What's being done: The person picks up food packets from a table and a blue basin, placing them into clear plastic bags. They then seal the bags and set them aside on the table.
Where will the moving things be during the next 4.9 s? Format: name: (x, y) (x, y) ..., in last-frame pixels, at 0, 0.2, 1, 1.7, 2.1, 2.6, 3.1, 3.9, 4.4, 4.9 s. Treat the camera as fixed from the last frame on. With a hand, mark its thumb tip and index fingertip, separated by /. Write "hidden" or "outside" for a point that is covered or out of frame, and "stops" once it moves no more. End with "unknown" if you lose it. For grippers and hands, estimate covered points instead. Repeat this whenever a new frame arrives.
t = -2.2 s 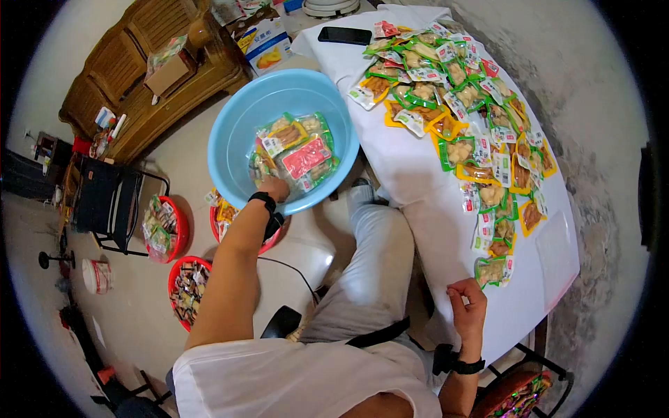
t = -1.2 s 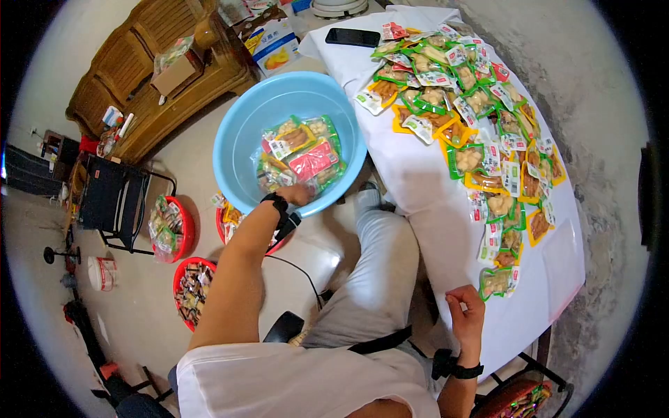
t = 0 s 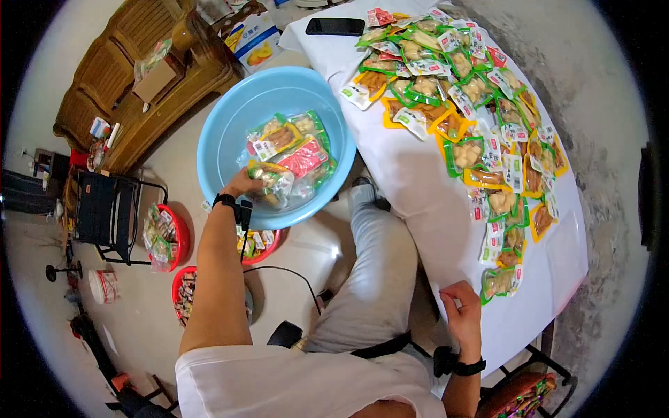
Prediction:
clear bag filled with snack packets: (275, 184) (282, 183) (292, 172) (287, 174) stops
clear zip bag: hidden hidden (564, 262) (564, 262) (564, 262) (565, 265) (558, 294) (558, 341) (524, 335) (524, 324)
green snack packet: (502, 282) (502, 282) (502, 282) (500, 282) (502, 285) (503, 284) (517, 289) (514, 286) stops
left hand: (266, 181)/(263, 170) (275, 179)/(272, 176) (280, 177)/(274, 161) (486, 290)/(496, 276) (481, 293)/(495, 280) (491, 289)/(500, 279) (516, 317)/(528, 295) (574, 341)/(575, 328) (503, 332)/(500, 320) (498, 322)/(498, 320)
right hand: (445, 294)/(446, 292) (446, 296)/(447, 294) (458, 312)/(459, 309) (511, 286)/(519, 280) (548, 294)/(556, 288) (556, 293)/(556, 293) (542, 318)/(541, 316) (525, 375)/(533, 374) (504, 345)/(506, 346) (507, 344)/(506, 345)

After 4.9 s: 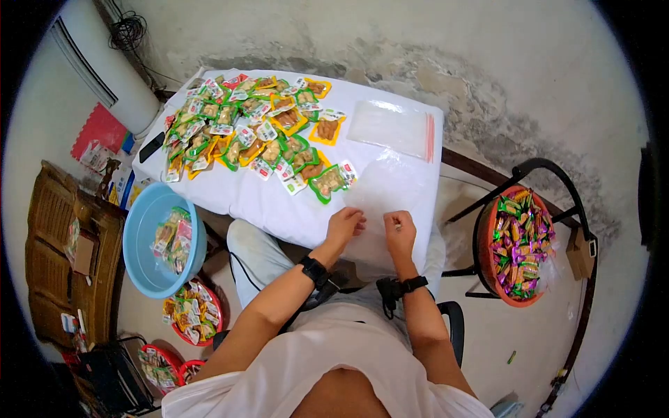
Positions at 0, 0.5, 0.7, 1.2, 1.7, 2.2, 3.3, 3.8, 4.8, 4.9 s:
clear zip bag: (389, 191) (393, 187) (396, 187) (393, 188) (379, 195) (379, 195) (377, 198) (390, 195) (384, 208) (385, 205)
green snack packet: (332, 181) (340, 177) (329, 182) (299, 195) (331, 233) (332, 230) (389, 205) (407, 200) (413, 200) (413, 200)
left hand: (359, 211)/(362, 211) (337, 179)/(345, 168) (351, 173)/(362, 165) (292, 174)/(289, 176) (310, 223)/(316, 223) (311, 220)/(315, 220) (367, 206)/(372, 204) (395, 197)/(394, 203) (292, 187)/(289, 176) (293, 181)/(289, 167)
right hand: (384, 215)/(387, 216) (393, 214)/(397, 213) (391, 216)/(394, 215) (385, 215)/(387, 214) (364, 221)/(367, 219) (367, 222)/(367, 220) (358, 227)/(358, 222) (365, 229)/(366, 223) (371, 231)/(372, 227) (372, 231)/(373, 227)

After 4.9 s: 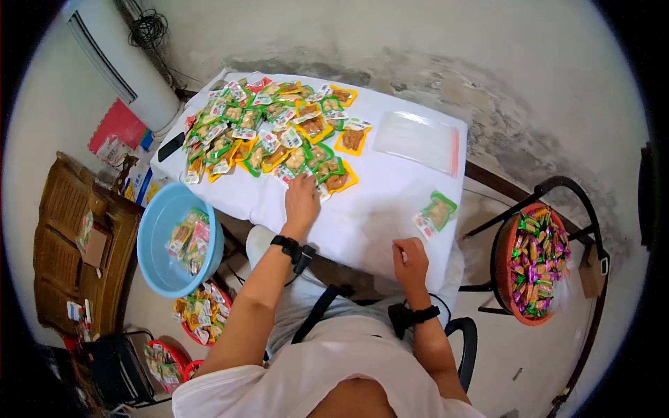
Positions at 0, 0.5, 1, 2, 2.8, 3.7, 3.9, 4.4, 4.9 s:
clear zip bag: (410, 219) (410, 219) (418, 219) (418, 213) (411, 207) (405, 205) (406, 200) (409, 202) (409, 207)
yellow snack packet: (336, 181) (337, 181) (337, 228) (422, 202) (419, 195) stops
left hand: (317, 190)/(313, 176) (326, 195)/(325, 185) (314, 227)/(320, 225) (416, 220)/(420, 208) (413, 208)/(412, 201) (261, 105)/(254, 99) (255, 92)/(246, 80) (244, 98)/(242, 97) (229, 106)/(229, 111)
right hand: (395, 245)/(396, 241) (399, 245)/(400, 242) (398, 241)/(400, 238) (400, 243)/(401, 239) (400, 237)/(400, 234) (393, 235)/(392, 233) stops

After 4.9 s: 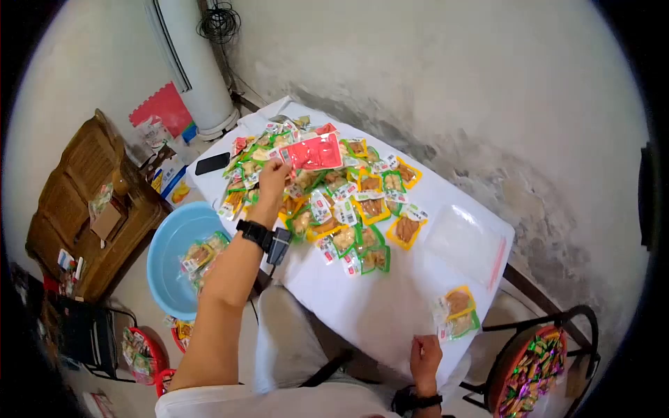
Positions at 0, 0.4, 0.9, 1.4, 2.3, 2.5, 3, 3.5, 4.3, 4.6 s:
clear zip bag: (442, 320) (442, 323) (440, 328) (441, 326) (446, 329) (450, 330) (456, 332) (455, 329) (455, 336) (456, 335)
red snack packet: (309, 154) (360, 249) (350, 298) (350, 298) (348, 302) (356, 310) (403, 364) (404, 361) (411, 354) (423, 350)
left hand: (290, 158)/(288, 165) (332, 242)/(335, 240) (315, 277)/(318, 272) (346, 306)/(347, 305) (344, 301)/(343, 292) (347, 315)/(342, 300) (390, 352)/(402, 338) (381, 352)/(393, 336) (399, 348)/(409, 334) (410, 341)/(421, 326)
right hand: (416, 340)/(416, 337) (417, 342)/(419, 341) (415, 350)/(416, 348) (413, 348)/(415, 346) (422, 349)/(422, 347) (425, 349)/(426, 347) (429, 351)/(432, 347) (435, 351)/(437, 348) (428, 358)/(433, 352) (428, 358)/(432, 353)

